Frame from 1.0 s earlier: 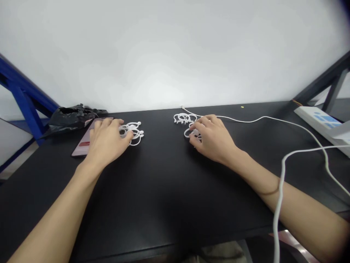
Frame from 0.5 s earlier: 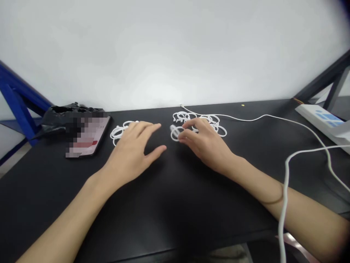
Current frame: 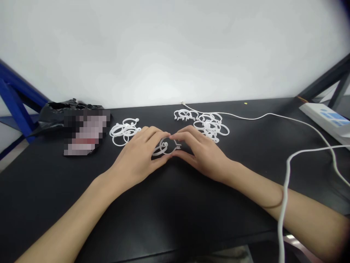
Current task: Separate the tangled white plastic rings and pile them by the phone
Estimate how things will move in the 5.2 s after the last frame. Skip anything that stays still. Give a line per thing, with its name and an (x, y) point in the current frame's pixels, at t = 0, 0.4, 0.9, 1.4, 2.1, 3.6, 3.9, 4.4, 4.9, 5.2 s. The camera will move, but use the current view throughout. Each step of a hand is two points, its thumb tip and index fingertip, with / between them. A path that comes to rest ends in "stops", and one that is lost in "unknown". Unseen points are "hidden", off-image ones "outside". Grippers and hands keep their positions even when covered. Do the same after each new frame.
white plastic ring: (160, 149) (161, 152) (166, 153) (156, 140) (166, 149) (168, 150) (167, 146) (167, 144) (169, 147) (166, 147)
white plastic ring: (169, 146) (166, 145) (170, 143) (174, 136) (167, 144) hidden hidden hidden hidden hidden
left hand: (170, 152)/(169, 138) (169, 151)/(164, 137) (172, 150)/(166, 131) (152, 134)/(152, 134) (173, 150)/(173, 134) (174, 156)/(171, 145) (172, 149)/(170, 140) (176, 152)/(171, 133) (176, 158)/(172, 139) (175, 156)/(171, 139)
right hand: (173, 152)/(170, 141) (177, 147)/(173, 141) (181, 144)/(175, 140) (183, 138)/(180, 135) (177, 145)/(173, 145) (177, 147)/(172, 144) (179, 147)/(172, 144) (178, 144)/(176, 141) (180, 146)/(174, 142) (178, 146)/(174, 145)

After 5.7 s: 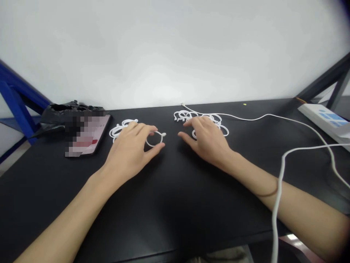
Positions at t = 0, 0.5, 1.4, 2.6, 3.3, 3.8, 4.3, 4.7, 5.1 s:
white plastic ring: (154, 139) (138, 140) (131, 134) (131, 134) hidden hidden hidden hidden hidden
white plastic ring: hidden (190, 116) (167, 145) (168, 145) (136, 129) (142, 128) (141, 127) stops
left hand: (162, 142)/(157, 132) (148, 140)/(143, 126) (173, 151)/(168, 138) (173, 149)/(170, 139) (142, 128)/(140, 121) (149, 130)/(148, 121) (165, 142)/(166, 134) (167, 144)/(168, 139) (169, 146)/(171, 141)
right hand: (181, 134)/(186, 127) (191, 119)/(191, 119) (185, 148)/(174, 139) (180, 145)/(173, 142) (192, 135)/(195, 128) (195, 131)/(195, 130) (196, 132)/(197, 129) (192, 143)/(197, 140) (194, 129)/(195, 131)

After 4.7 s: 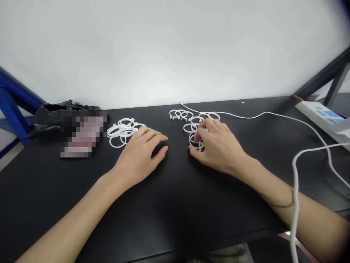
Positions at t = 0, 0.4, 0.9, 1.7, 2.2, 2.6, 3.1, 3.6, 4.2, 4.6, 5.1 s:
white plastic ring: (198, 137) (196, 132) (182, 146) (169, 154) (170, 152) (171, 152) (169, 150) (139, 141) stops
white plastic ring: hidden hidden hidden hidden hidden hidden hidden (195, 123) (193, 122) (181, 139) (173, 142)
left hand: (166, 146)/(168, 140) (169, 148)/(171, 142) (164, 145)/(178, 136) (166, 145)/(170, 143) (177, 158)/(172, 140) (178, 157)/(173, 142) (176, 155)/(172, 138) (133, 125)/(127, 118) (135, 127)/(131, 116) (171, 149)/(174, 139) (173, 151)/(172, 150)
right hand: (192, 144)/(197, 141) (194, 131)/(195, 132) (184, 134)/(185, 144) (182, 155)/(172, 145) (182, 150)/(177, 148) (182, 149)/(175, 148) (181, 146)/(175, 148) (189, 131)/(193, 120) (196, 120)/(195, 121) (186, 132)/(183, 133) (181, 139)/(179, 139)

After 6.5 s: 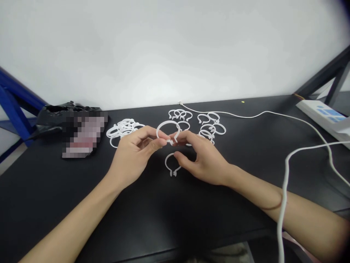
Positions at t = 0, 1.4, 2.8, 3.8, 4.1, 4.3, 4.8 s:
white plastic ring: (168, 132) (168, 148) (108, 147) (103, 152) stops
white plastic ring: (173, 163) (173, 163) (173, 163) (158, 163) (159, 168) (158, 163) (159, 163)
left hand: (169, 138)/(166, 139) (174, 154)/(170, 137) (122, 140)/(117, 127) (163, 169)/(164, 150) (155, 160)/(163, 165) (159, 164)/(161, 150) (166, 172)/(162, 153)
right hand: (176, 154)/(172, 142) (181, 147)/(173, 145) (172, 163)/(166, 153) (170, 165)/(163, 161) (169, 167)/(162, 162) (170, 163)/(165, 159) (172, 162)/(163, 156)

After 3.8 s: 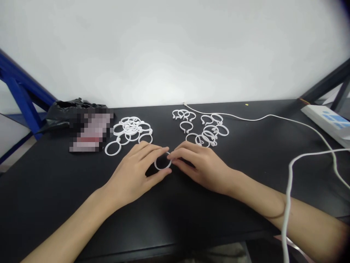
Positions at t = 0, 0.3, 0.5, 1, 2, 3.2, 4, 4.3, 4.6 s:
white plastic ring: (163, 161) (164, 166) (164, 161) (165, 161) (126, 141) stops
white plastic ring: (186, 126) (186, 126) (186, 126) (186, 126) (186, 126) (164, 161) stops
left hand: (167, 167)/(169, 149) (160, 158)/(168, 163) (165, 162)/(166, 149) (170, 170)/(167, 152) (135, 142)/(130, 133) (169, 167)/(168, 147) (171, 174)/(168, 150) (171, 174)/(169, 153) (169, 170)/(167, 151)
right hand: (175, 163)/(168, 159) (175, 165)/(167, 160) (175, 161)/(171, 157) (177, 161)/(168, 155) (182, 139)/(185, 124) (173, 154)/(171, 153) (176, 157)/(168, 155) (180, 157)/(169, 159) (179, 154)/(170, 158)

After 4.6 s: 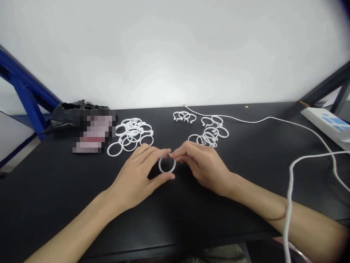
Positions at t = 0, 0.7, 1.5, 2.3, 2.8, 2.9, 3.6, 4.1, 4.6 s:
white plastic ring: (167, 164) (117, 140) hidden hidden hidden hidden hidden hidden hidden
white plastic ring: (195, 140) (195, 140) (194, 143) (175, 144) (177, 148) (178, 149) (171, 147) (135, 137) hidden
white plastic ring: hidden hidden (203, 145) (195, 144) (191, 146) stops
left hand: (172, 172)/(170, 153) (126, 140)/(118, 129) (160, 149)/(162, 135) (170, 150)/(172, 151) (173, 154)/(175, 156) (174, 155)/(176, 155) (174, 150)/(172, 137) (146, 138)/(143, 129) (148, 137)/(145, 126)
right hand: (182, 156)/(173, 159) (190, 140)/(190, 136) (188, 148)/(188, 134) (186, 147)/(183, 133) (185, 147)/(181, 144) (186, 146)/(182, 145) (183, 151)/(179, 139) (186, 144)/(187, 134) (185, 152)/(188, 137)

